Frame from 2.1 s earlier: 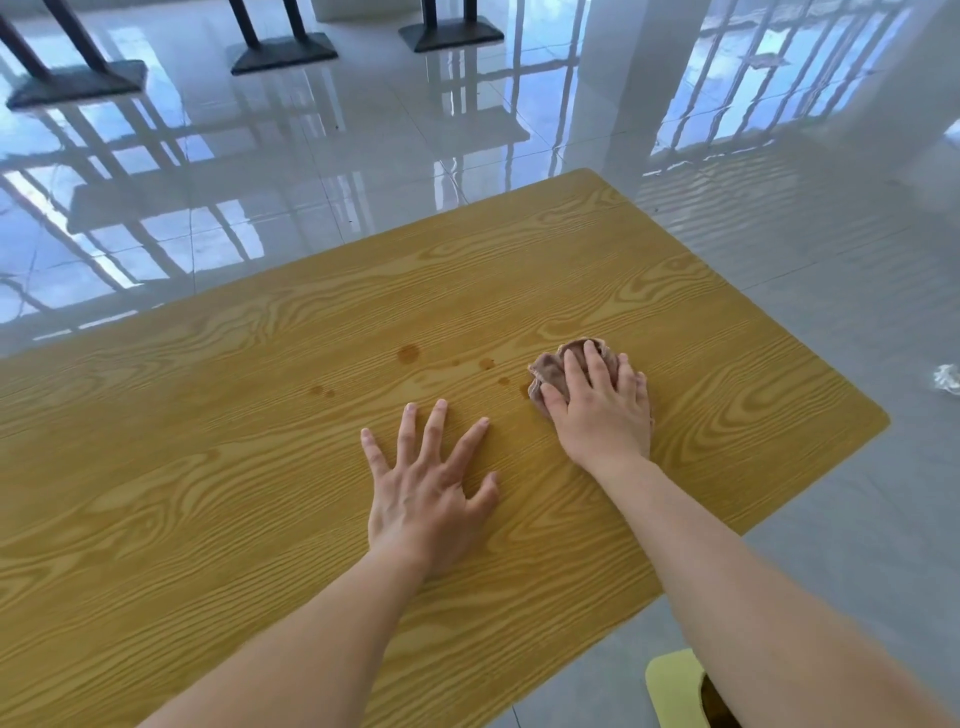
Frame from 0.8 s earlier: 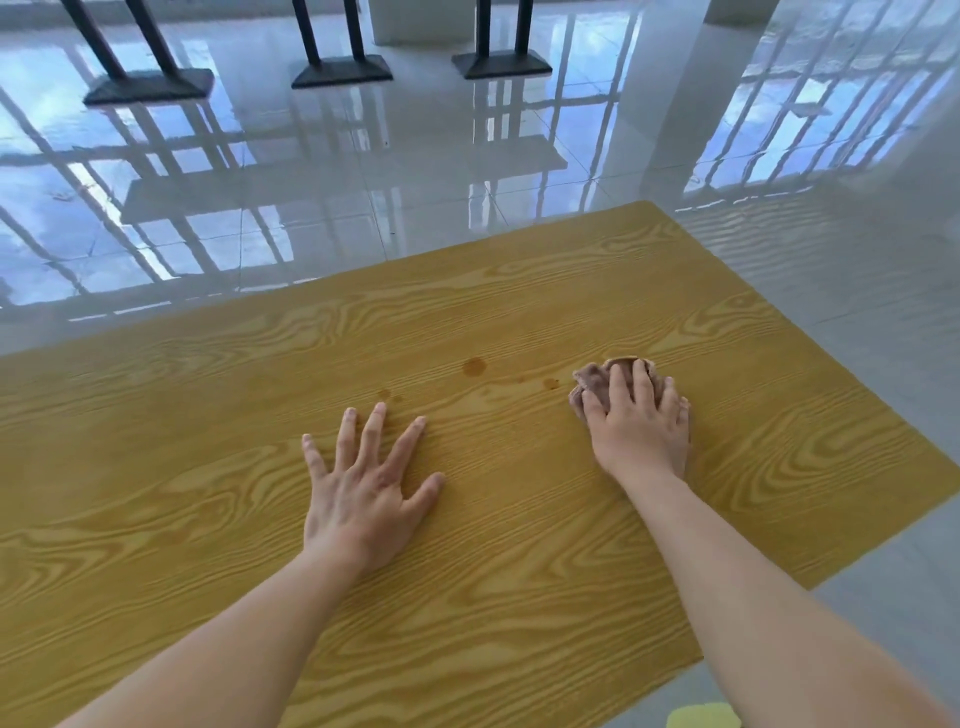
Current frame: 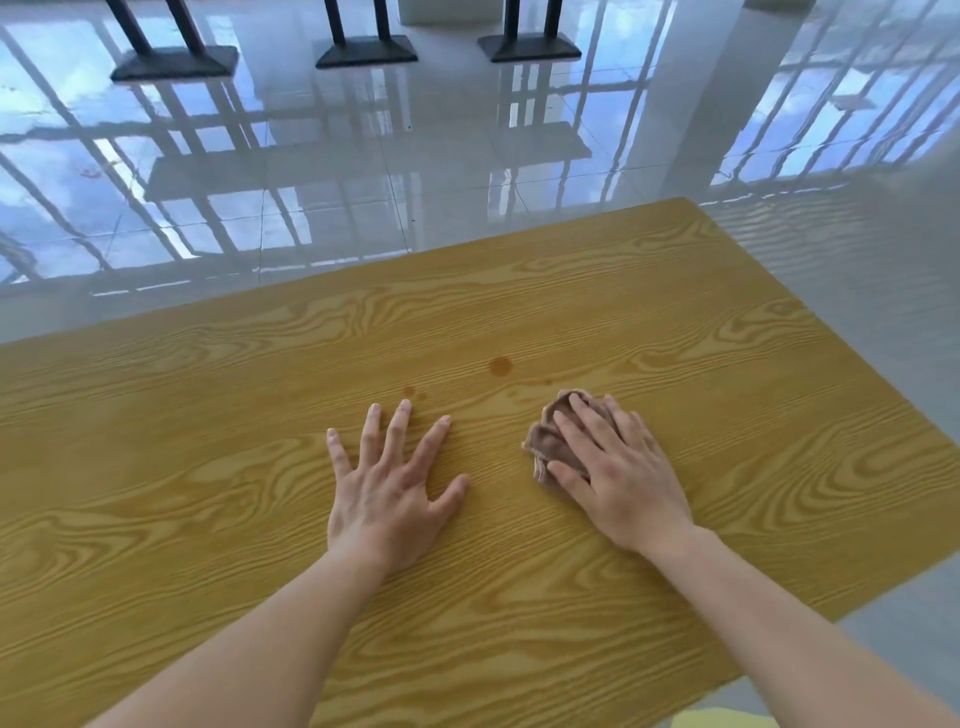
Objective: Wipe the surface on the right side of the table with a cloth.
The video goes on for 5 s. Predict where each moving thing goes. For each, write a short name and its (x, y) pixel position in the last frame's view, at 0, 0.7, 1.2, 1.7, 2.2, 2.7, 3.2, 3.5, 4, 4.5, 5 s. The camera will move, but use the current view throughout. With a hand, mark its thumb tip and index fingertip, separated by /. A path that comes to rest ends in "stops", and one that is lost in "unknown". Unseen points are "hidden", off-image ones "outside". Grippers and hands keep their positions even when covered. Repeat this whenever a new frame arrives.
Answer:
brown cloth: (571, 440) (587, 375) (581, 362) (552, 338) (541, 340) (525, 350) (459, 351) (479, 383) (429, 380) (362, 351) (304, 389)
left hand: (465, 473)/(441, 409) (464, 475)/(440, 410) (466, 474)/(442, 411) (439, 458)/(408, 414) (438, 454)/(397, 402) (406, 469)/(379, 413) (402, 464)/(347, 412) (388, 469)/(349, 416) (324, 467)/(293, 419) (156, 532)/(131, 482) (154, 535)/(112, 487)
right hand: (557, 463)/(563, 415) (562, 371)/(589, 345) (555, 363)/(578, 336) (529, 341)/(549, 313) (518, 342)/(537, 312) (506, 359)/(519, 323) (436, 364)/(447, 325) (471, 405)/(471, 358) (421, 400)/(419, 356) (344, 367)/(355, 326) (287, 409)/(295, 363)

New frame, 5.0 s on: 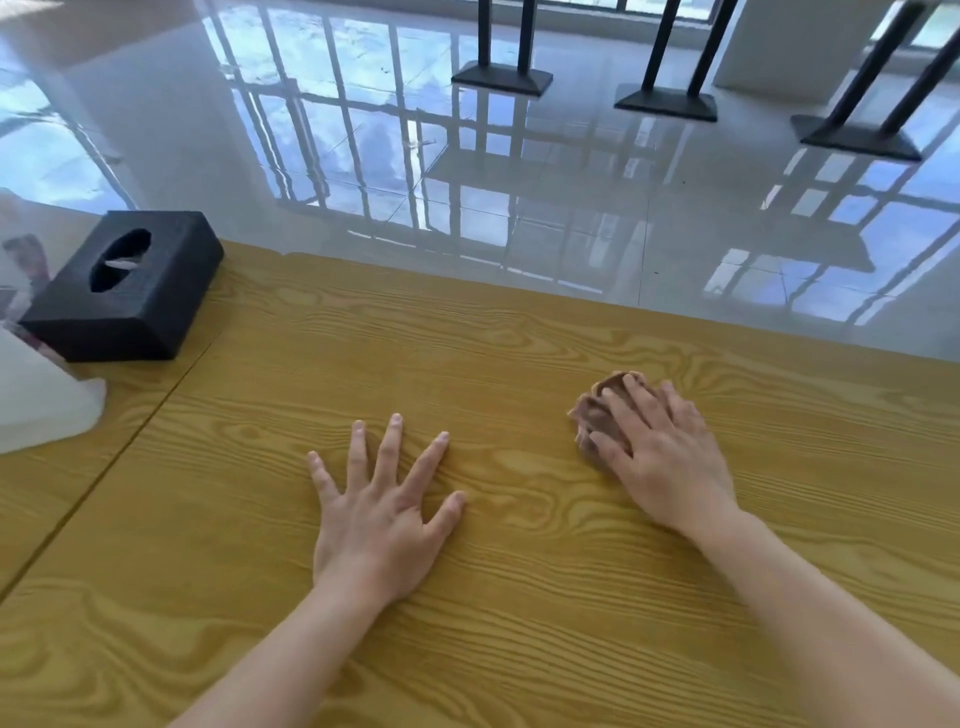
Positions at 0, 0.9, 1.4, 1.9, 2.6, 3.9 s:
brown cloth: (617, 419) (358, 480) (215, 415) (196, 431) (423, 669) (239, 450)
left hand: (462, 494)/(442, 429) (305, 535)/(303, 468) (222, 540)/(228, 478) (196, 543)/(212, 501) (240, 662)/(257, 570) (131, 629)/(127, 544)
right hand: (601, 434)/(610, 388) (344, 517)/(352, 457) (214, 435)/(234, 390) (222, 446)/(245, 399) (428, 695)/(443, 596) (256, 451)/(296, 404)

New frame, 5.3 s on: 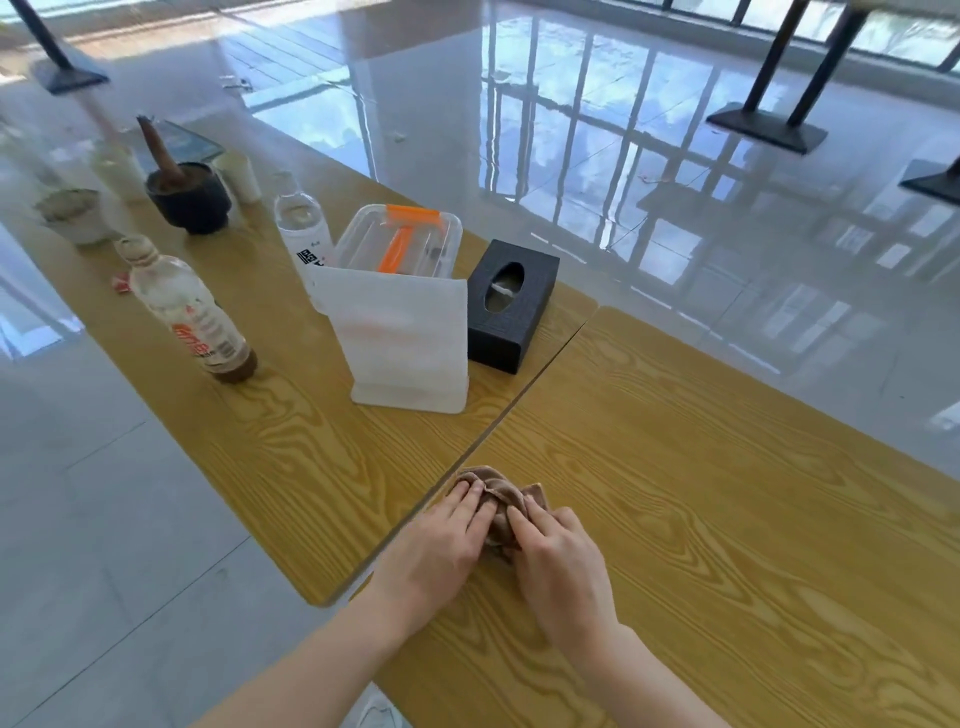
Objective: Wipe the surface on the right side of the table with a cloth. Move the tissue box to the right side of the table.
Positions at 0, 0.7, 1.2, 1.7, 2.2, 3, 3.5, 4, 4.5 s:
brown cloth: (497, 506) (335, 441) (301, 427) (304, 438) (304, 438) (304, 438) (304, 438) (304, 438) hidden
white acrylic sign holder: (399, 339) (399, 339) (399, 339) (399, 339) (392, 338) (435, 358) (597, 426) (917, 597) outside
left hand: (454, 565)/(479, 516) (286, 508)/(314, 452) (284, 472)/(306, 436) (311, 368)/(305, 328) (329, 281)/(322, 251) (367, 271)/(371, 249) (553, 302)/(552, 278) (918, 438)/(893, 406) outside
right hand: (525, 547)/(513, 519) (350, 457)/(346, 437) (324, 455)/(317, 434) (379, 396)/(379, 361) (433, 310)/(461, 261) (480, 317)/(482, 317) (697, 411)/(704, 416) outside outside

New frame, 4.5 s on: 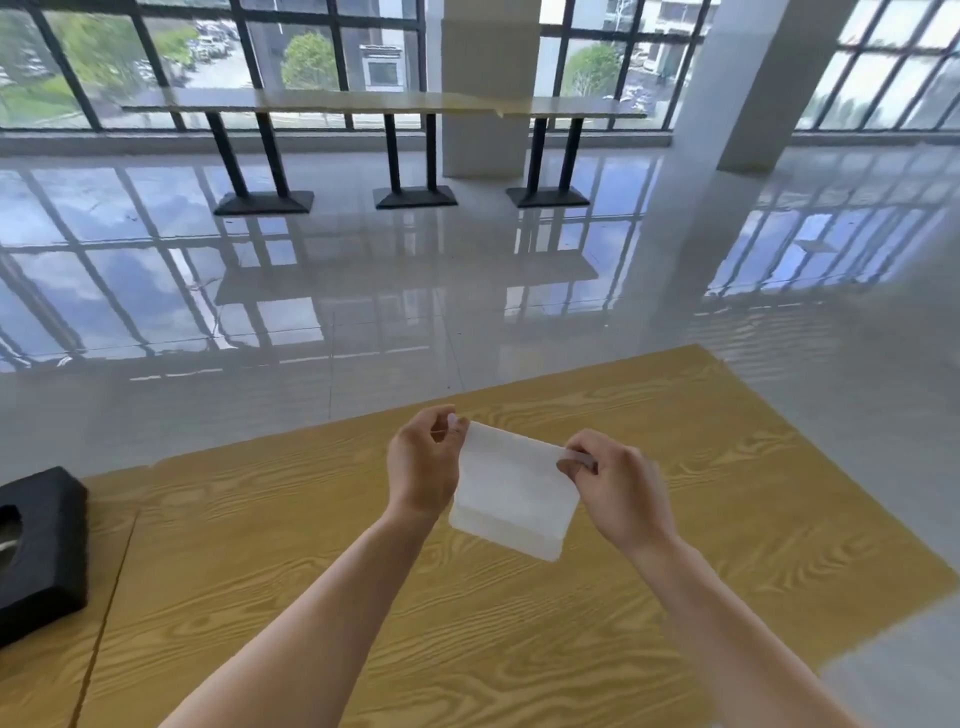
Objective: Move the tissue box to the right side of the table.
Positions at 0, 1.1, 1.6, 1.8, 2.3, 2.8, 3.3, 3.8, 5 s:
white acrylic sign holder: (513, 489) (732, 373) (747, 347) (750, 346) (761, 347) (754, 337) (752, 329) (752, 325) (761, 318)
left hand: (459, 418)/(454, 411) (694, 316)/(683, 314) (716, 297)/(714, 294) (727, 297)/(728, 295) (746, 299)/(734, 296) (736, 292)/(728, 289) (732, 284)/(723, 282) (730, 281)/(721, 279) (726, 275)/(709, 276)
right hand: (564, 463)/(570, 468) (768, 368)/(775, 368) (776, 348)/(782, 348) (775, 352)/(783, 351) (775, 352)/(785, 345) (769, 353)/(780, 356) (764, 341)/(771, 347) stops

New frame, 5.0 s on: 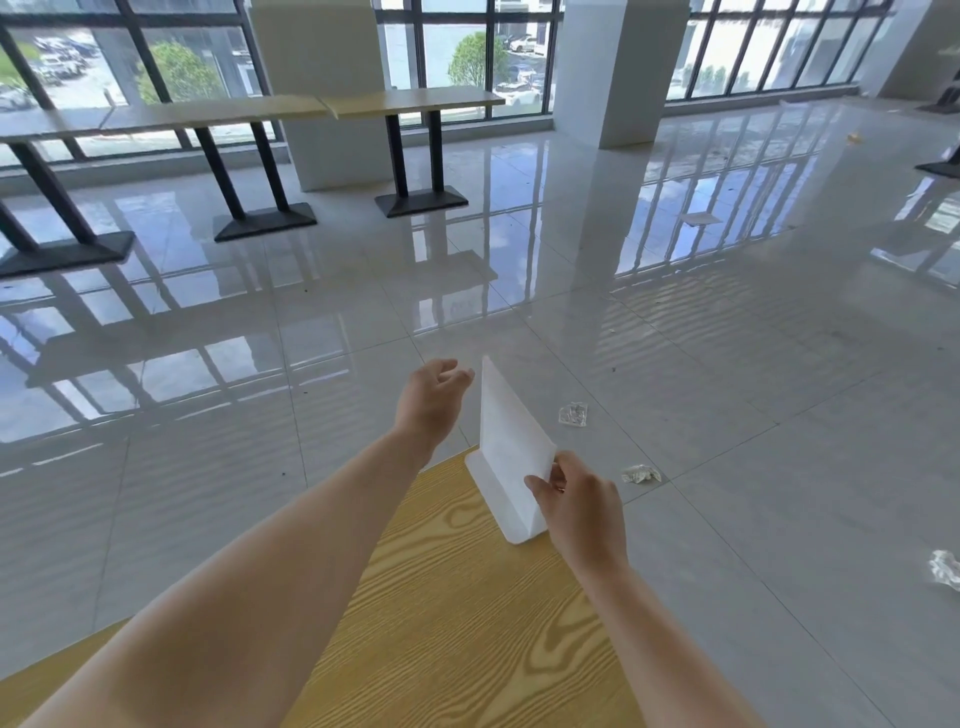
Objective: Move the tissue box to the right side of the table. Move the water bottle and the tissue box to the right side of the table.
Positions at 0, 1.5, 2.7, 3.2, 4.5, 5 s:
left hand: (467, 367)/(455, 361) outside unknown
right hand: (533, 475)/(548, 477) outside/(77, 665) unknown

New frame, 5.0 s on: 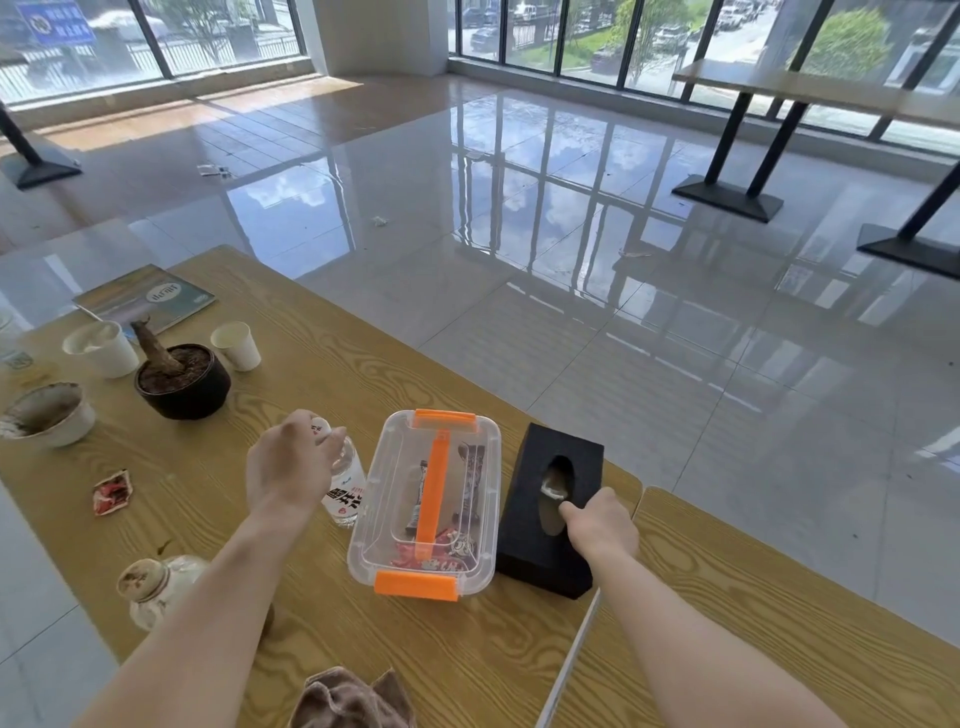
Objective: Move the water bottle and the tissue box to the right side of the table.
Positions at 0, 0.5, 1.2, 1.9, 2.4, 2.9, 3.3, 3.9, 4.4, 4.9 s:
black tissue box: (550, 507) (567, 510) (634, 558) outside outside outside outside outside outside outside
clear water bottle with white label: (342, 477) (322, 460) (356, 438) (625, 591) outside outside outside outside outside outside
left hand: (335, 425)/(315, 434) (319, 409)/(294, 413) (358, 364)/(324, 360) (667, 516)/(633, 505) outside outside outside outside outside outside
right hand: (567, 501)/(593, 508) (583, 502)/(609, 507) (655, 543)/(682, 546) outside outside outside unknown

